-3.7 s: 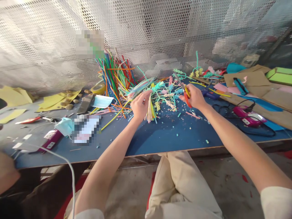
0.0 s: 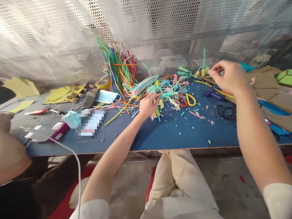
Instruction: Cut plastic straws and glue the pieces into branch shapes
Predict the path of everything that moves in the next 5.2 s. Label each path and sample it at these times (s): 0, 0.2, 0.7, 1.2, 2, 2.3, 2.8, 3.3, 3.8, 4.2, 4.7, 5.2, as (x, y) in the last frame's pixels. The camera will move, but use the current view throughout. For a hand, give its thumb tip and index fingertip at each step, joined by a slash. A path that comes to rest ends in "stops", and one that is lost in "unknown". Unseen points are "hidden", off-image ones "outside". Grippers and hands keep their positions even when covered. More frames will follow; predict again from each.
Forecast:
dark blue glue gun: (213, 94) (213, 94) (212, 76) (193, 90) (188, 96) (186, 95) (185, 96) (186, 96) (187, 94) (185, 97) (187, 95) (188, 93)
mint green leaf sprig: (167, 95) (167, 95) (167, 95) (167, 98) (170, 100) (170, 101) (170, 100) stops
right hand: (211, 76)/(214, 76) (211, 96)/(215, 92) (206, 85)/(209, 85) (189, 97)/(195, 99) (183, 101)/(190, 103) (183, 101)/(192, 103) (183, 102)/(188, 104) (183, 101)/(189, 103) (184, 101)/(189, 101) (182, 103)/(187, 104) (182, 101)/(189, 101) (183, 99)/(190, 99)

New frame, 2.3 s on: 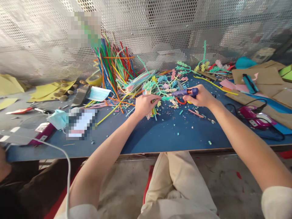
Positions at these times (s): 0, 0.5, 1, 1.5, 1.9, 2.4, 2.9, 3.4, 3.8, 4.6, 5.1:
right hand: (182, 99)/(192, 101) (181, 100)/(187, 102) (182, 99)/(188, 101) (182, 98)/(189, 99) (181, 101)/(186, 102) (181, 99)/(188, 99) (181, 96)/(189, 96) (182, 97)/(191, 97) (181, 100)/(188, 100) (178, 101)/(185, 102) (178, 101)/(185, 101)

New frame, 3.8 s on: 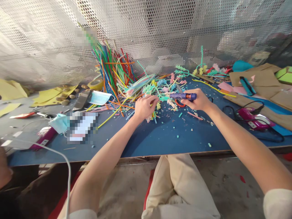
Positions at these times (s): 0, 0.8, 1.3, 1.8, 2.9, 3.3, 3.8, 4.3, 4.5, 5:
dark blue glue gun: (184, 96) (180, 99) (180, 99) (197, 78) (206, 97) stops
left hand: (158, 99)/(158, 101) (159, 101)/(159, 102) (158, 101)/(159, 102) (157, 101)/(157, 101) (158, 101)/(159, 102) (161, 102)/(160, 102) stops
right hand: (180, 103)/(187, 103) (177, 104)/(184, 104) (177, 104)/(184, 104) (191, 82)/(192, 84) (176, 102)/(177, 103) (172, 103)/(171, 100) (171, 104)/(171, 104) stops

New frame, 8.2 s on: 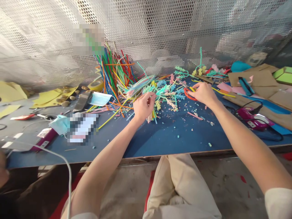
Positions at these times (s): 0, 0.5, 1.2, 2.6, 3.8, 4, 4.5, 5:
scissors with red and yellow handles: (187, 89) (196, 78) (178, 94) (188, 85) (203, 66) (206, 69) (208, 84) (208, 84)
mint green leaf sprig: (162, 91) (156, 86) (159, 88) (162, 92) (163, 96) (163, 99) (168, 105) (176, 110)
left hand: (154, 96)/(155, 97) (149, 92)/(150, 94) (152, 94)/(153, 96) (153, 96)/(154, 96) (154, 100)/(155, 101) (154, 101)/(156, 102) (158, 106)/(160, 108) (166, 111)/(168, 112)
right hand: (188, 93)/(192, 91) (189, 86)/(198, 85) (177, 99)/(183, 94) (186, 89)/(192, 90) (199, 75)/(207, 76) (206, 76)/(212, 70) (210, 88)/(214, 85) (192, 111)/(193, 112)

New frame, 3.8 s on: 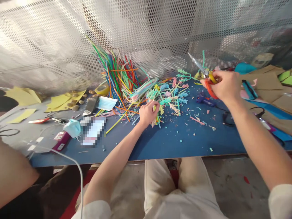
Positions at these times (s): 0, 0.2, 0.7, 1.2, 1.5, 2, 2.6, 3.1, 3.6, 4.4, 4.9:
scissors with red and yellow handles: (206, 74) (209, 74) (210, 89) stops
mint green leaf sprig: (166, 101) (167, 103) (171, 109) (177, 115) (178, 117) (178, 121) stops
short mint green stem: hidden hidden hidden hidden hidden (180, 107) (194, 105) (179, 102) (171, 98) (171, 108) (167, 107)
left hand: (158, 105)/(159, 106) (158, 106)/(160, 107) (162, 111)/(164, 112) (169, 116)/(171, 116) (171, 120)/(172, 119) (169, 121)/(169, 121) (168, 119)/(168, 121) (178, 101)/(177, 105) (161, 93)/(161, 95) (168, 111)/(169, 110) (165, 109)/(165, 109)
right hand: (201, 82)/(209, 83) (209, 81)/(214, 75) (213, 91)/(217, 89) (194, 116)/(195, 116) (188, 108)/(187, 110) (183, 105)/(183, 106) (192, 105)/(195, 108) (180, 105)/(184, 103) (181, 104)/(185, 101) (191, 96)/(193, 94) (215, 93)/(219, 91)

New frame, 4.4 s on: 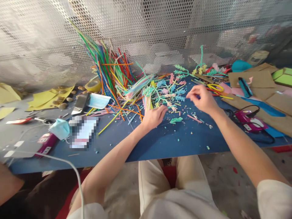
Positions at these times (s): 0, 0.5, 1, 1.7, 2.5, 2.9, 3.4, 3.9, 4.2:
scissors with red and yellow handles: (209, 87) (208, 86) (220, 74) (189, 92) (176, 111) (177, 110) (189, 100) (185, 100) (184, 100)
short mint green stem: (168, 106) (164, 106) (160, 103) (157, 101) (164, 102) (166, 103) hidden hidden hidden
long yellow stem: (221, 96) (219, 91) (217, 88) (166, 94) stops
left hand: (165, 110)/(166, 109) (162, 108)/(162, 107) (161, 104)/(161, 105) (158, 101)/(157, 101) (163, 104)/(162, 110) (164, 106)/(163, 111) unknown
right hand: (189, 95)/(191, 92) (211, 91)/(216, 89) (216, 82)/(228, 83) (182, 99)/(191, 96) (171, 121)/(181, 117) (176, 117)/(183, 116) (183, 103)/(194, 106) (179, 105)/(189, 107) (179, 106)/(189, 107)

